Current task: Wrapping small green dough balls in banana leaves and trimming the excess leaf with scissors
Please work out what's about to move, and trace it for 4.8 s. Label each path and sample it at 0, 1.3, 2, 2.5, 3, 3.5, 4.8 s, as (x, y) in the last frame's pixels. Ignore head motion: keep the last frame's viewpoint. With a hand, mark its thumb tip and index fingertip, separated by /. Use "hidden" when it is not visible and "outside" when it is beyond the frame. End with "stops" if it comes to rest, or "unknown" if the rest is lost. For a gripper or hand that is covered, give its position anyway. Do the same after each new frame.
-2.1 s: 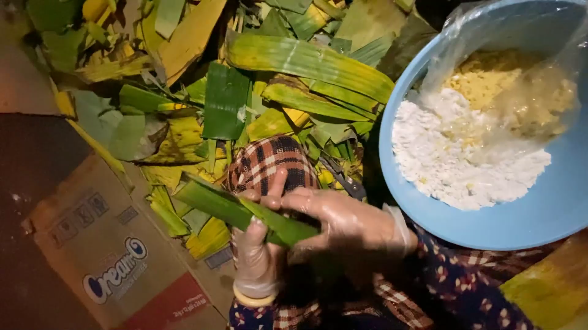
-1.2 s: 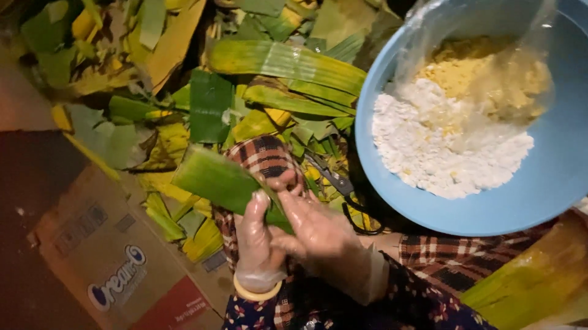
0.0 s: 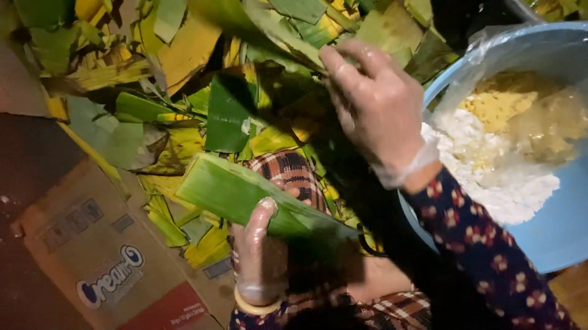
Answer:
green banana leaf parcel: (253, 204) (320, 252) (313, 248) (308, 243) (303, 239) (300, 237) (306, 234)
pale banana leaf strip: hidden (309, 203) (293, 199) (284, 197) (280, 194) (276, 192) (283, 191)
bunch of long banana leaf pieces: (271, 32) (333, 52) stops
left hand: (271, 199)/(272, 181) (347, 252)/(324, 206) (335, 244)/(313, 210) (332, 239)/(316, 207) (329, 236)/(310, 207) (329, 236)/(315, 207) (329, 232)/(315, 208)
right hand: (323, 70)/(322, 52) (374, 256)/(366, 240) (363, 253)/(360, 235) (354, 258)/(351, 237) (344, 253)/(345, 232) (338, 253)/(341, 231) (354, 249)/(349, 229)

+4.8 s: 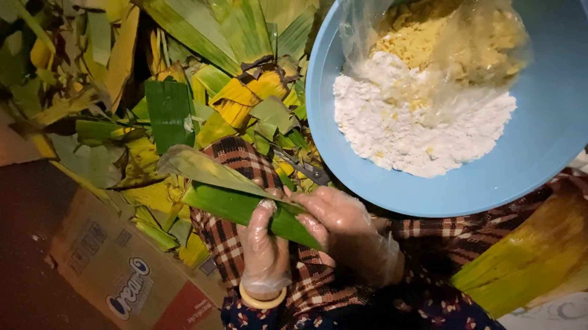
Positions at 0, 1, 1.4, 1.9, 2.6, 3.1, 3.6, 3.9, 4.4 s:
green banana leaf parcel: (248, 210) (242, 212) (241, 207) (240, 206) (260, 207) (248, 206) (242, 213) (234, 206) (232, 212)
pale banana leaf strip: (215, 172) (209, 174) (213, 171) (214, 169) (226, 165) (215, 175) (194, 183) (192, 184) (186, 191)
left hand: (269, 204)/(259, 184) (266, 206)/(259, 187) (262, 204)/(262, 183) (261, 203)/(262, 183) (269, 218)/(276, 186) (265, 208)/(267, 200) (246, 207)/(249, 197) (243, 194)/(243, 184) (243, 207)/(255, 202)
right hand: (300, 216)/(293, 198) (288, 254)/(290, 206) (287, 259)/(285, 210) (292, 242)/(284, 208) (311, 233)/(298, 198) (307, 233)/(293, 209) (303, 233)/(293, 202) (293, 212)/(294, 198) (293, 240)/(294, 234)

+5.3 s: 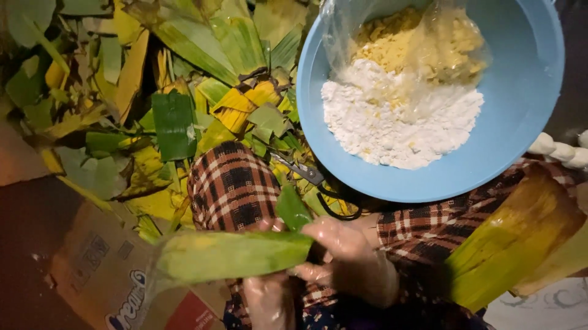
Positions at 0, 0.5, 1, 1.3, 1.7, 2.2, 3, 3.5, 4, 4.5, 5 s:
green banana leaf parcel: (262, 248) (245, 251) (274, 267) (297, 278) (306, 284) (265, 223) (267, 226) (276, 236) (279, 230) (281, 230) (265, 241)
black-handled scissors: (311, 175) (311, 175) (335, 244) (334, 250) (330, 253) (329, 237) (325, 242) (336, 235) (352, 244) (341, 239) (341, 241)
left hand: (278, 262)/(276, 216) (226, 247)/(273, 253) (286, 263)/(276, 256) (300, 275)/(298, 270) (305, 292)/(305, 283) (271, 255)/(249, 225) (277, 257)/(268, 223) (282, 262)/(259, 230) (284, 256)/(259, 225) (286, 260)/(262, 230) (279, 269)/(277, 244)
right hand: (288, 265)/(297, 237) (332, 215)/(337, 204) (381, 242)/(351, 223) (380, 269)/(339, 228) (370, 266)/(335, 232) (343, 290)/(339, 216) (334, 268)/(324, 239) (350, 273)/(340, 221) (376, 282)/(352, 232) (348, 271)/(345, 249) (361, 262)/(337, 233)

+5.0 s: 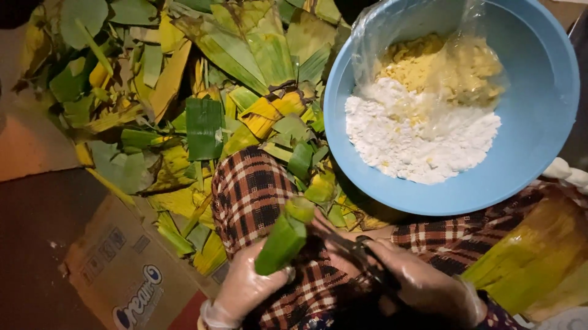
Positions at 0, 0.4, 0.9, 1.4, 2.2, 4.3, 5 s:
green banana leaf parcel: (280, 244) (298, 260) (329, 244) (332, 256) (355, 268) (345, 251) (338, 255)
black-handled scissors: (355, 249) (349, 252) (329, 183) stops
left hand: (292, 272)/(291, 248) (301, 288)/(303, 275) (324, 269)/(314, 249) (348, 269)/(338, 249) (366, 258)/(359, 248) (370, 258)/(363, 241) (351, 271)/(357, 217)
right hand: (372, 273)/(350, 243) (358, 272)/(359, 277) (375, 236)/(375, 252) (338, 248)/(339, 242) (383, 307)/(357, 259) (358, 255)/(351, 241) (351, 250)/(342, 235)

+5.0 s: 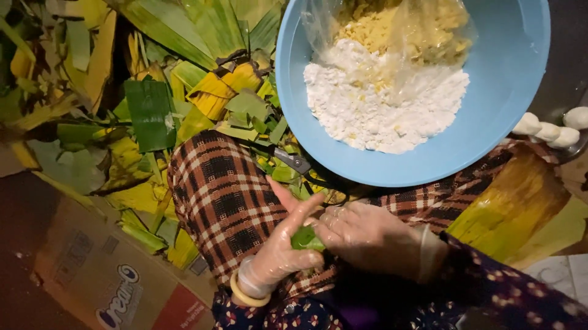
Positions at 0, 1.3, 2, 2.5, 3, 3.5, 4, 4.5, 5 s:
left hand: (320, 255)/(326, 197) (280, 225)/(302, 203) (297, 234)/(289, 212) (300, 236)/(290, 215) (301, 236)/(297, 222) (303, 236)/(298, 222) (304, 233)/(299, 221) stops
right hand: (322, 231)/(311, 218) (305, 255)/(298, 211) (307, 248)/(303, 208) (322, 248)/(315, 229) (322, 245)/(319, 229) (326, 248)/(317, 228) (325, 253)/(313, 225) stops

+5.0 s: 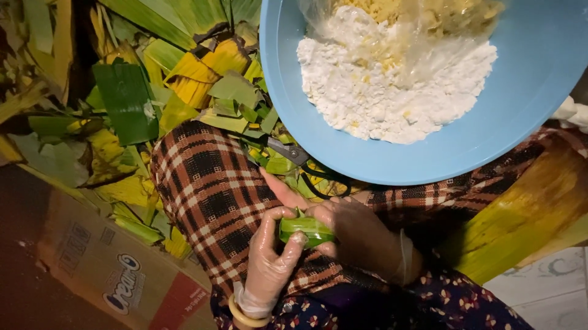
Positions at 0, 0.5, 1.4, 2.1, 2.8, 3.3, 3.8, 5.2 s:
green banana leaf parcel: (306, 231) (306, 228) (303, 228) (295, 236) (303, 231) (302, 236) (304, 242) (302, 247)
left hand: (300, 233)/(295, 219) (301, 230)/(296, 216) (301, 233)/(292, 216) (285, 232)/(291, 219) (292, 232)/(293, 211) (311, 247)/(299, 221) (308, 253)/(299, 223) (305, 251)/(306, 228)
right hand: (322, 248)/(308, 218) (321, 249)/(312, 223) (317, 243)/(294, 199) (305, 214)/(305, 207) (325, 233)/(304, 199) (315, 250)/(303, 214) (324, 253)/(299, 213) (321, 232)/(312, 221)

